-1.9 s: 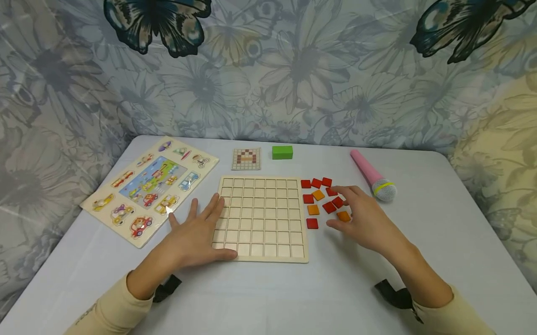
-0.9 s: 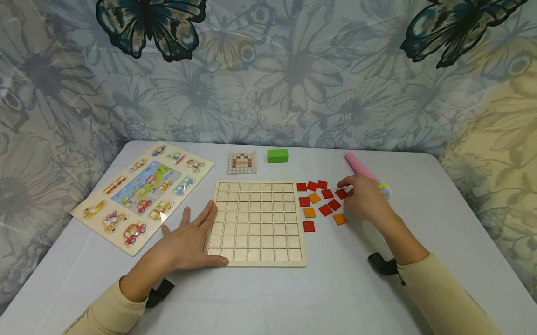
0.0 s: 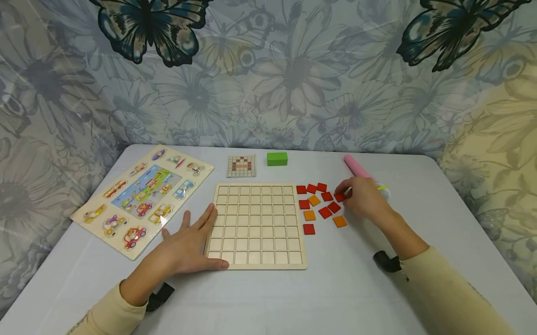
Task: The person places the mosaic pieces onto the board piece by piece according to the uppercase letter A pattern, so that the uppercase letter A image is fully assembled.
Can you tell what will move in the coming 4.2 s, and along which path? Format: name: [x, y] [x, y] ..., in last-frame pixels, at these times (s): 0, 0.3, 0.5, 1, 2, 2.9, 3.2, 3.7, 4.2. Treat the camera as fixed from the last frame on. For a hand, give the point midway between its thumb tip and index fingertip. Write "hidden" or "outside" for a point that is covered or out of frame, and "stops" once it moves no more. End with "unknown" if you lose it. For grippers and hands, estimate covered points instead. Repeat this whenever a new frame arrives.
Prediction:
red square mosaic tile: [339, 196] [339, 197] [340, 198] [340, 197] [311, 191] [272, 189] [264, 188] [256, 189] [255, 189]
right hand: [347, 198] [347, 198] [347, 198] [348, 198] [320, 192] [280, 191] [271, 189] [263, 190] [263, 191]

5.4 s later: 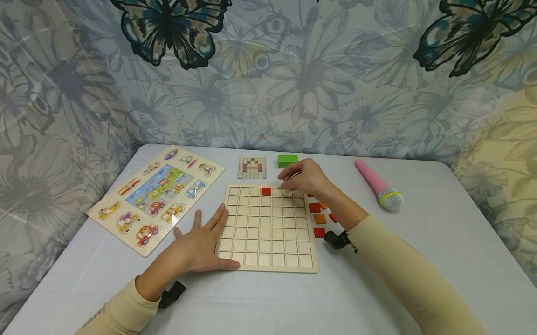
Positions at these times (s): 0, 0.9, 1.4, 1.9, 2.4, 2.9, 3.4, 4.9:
red square mosaic tile: [333, 191] [333, 191] [333, 191] [333, 190] [333, 188] [333, 186] [330, 184] [291, 189]
right hand: [288, 183] [333, 182] [342, 187] [340, 189] [340, 189] [340, 186] [337, 185] [298, 188]

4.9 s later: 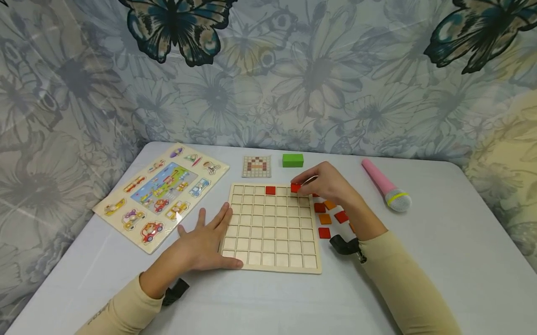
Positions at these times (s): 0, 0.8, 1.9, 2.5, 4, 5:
red square mosaic tile: [295, 188] [284, 197] [281, 200] stops
right hand: [303, 188] [291, 198] [291, 200] [296, 196] [335, 192] [336, 194]

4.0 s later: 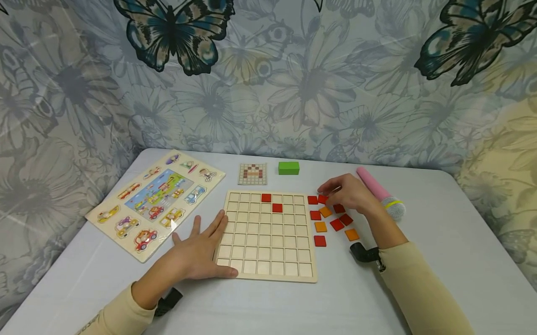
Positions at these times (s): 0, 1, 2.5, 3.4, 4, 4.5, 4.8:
red square mosaic tile: [323, 199] [322, 199] [322, 194] [293, 198] [271, 203] [260, 203] [256, 205]
right hand: [330, 199] [331, 200] [329, 196] [302, 200] [281, 204] [270, 206] [265, 207]

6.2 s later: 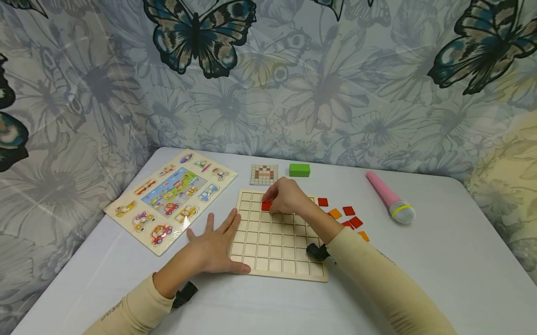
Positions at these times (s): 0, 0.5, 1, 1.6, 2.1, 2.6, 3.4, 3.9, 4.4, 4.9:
red square mosaic tile: [323, 202] [323, 202] [323, 202] [323, 202] [323, 202] [323, 200] [323, 199] [320, 199] [314, 203] [309, 208]
right hand: [273, 209] [280, 203] [309, 194] [329, 199] [329, 203] [331, 203] [331, 201] [326, 202] [320, 205] [316, 209]

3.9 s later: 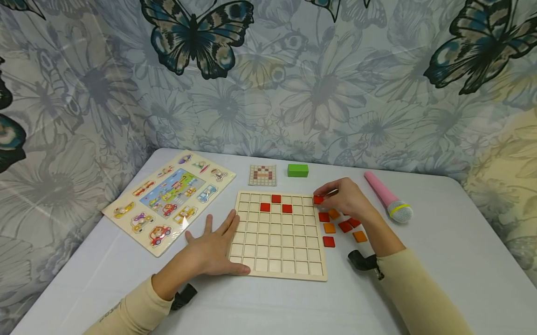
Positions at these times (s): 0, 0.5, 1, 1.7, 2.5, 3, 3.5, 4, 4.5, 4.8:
red square mosaic tile: [318, 199] [312, 203] [307, 208] [302, 215] [299, 218] stops
right hand: [324, 202] [318, 205] [314, 209] [310, 216] [309, 219] [308, 221] [307, 221] [307, 221] [313, 211] [325, 202]

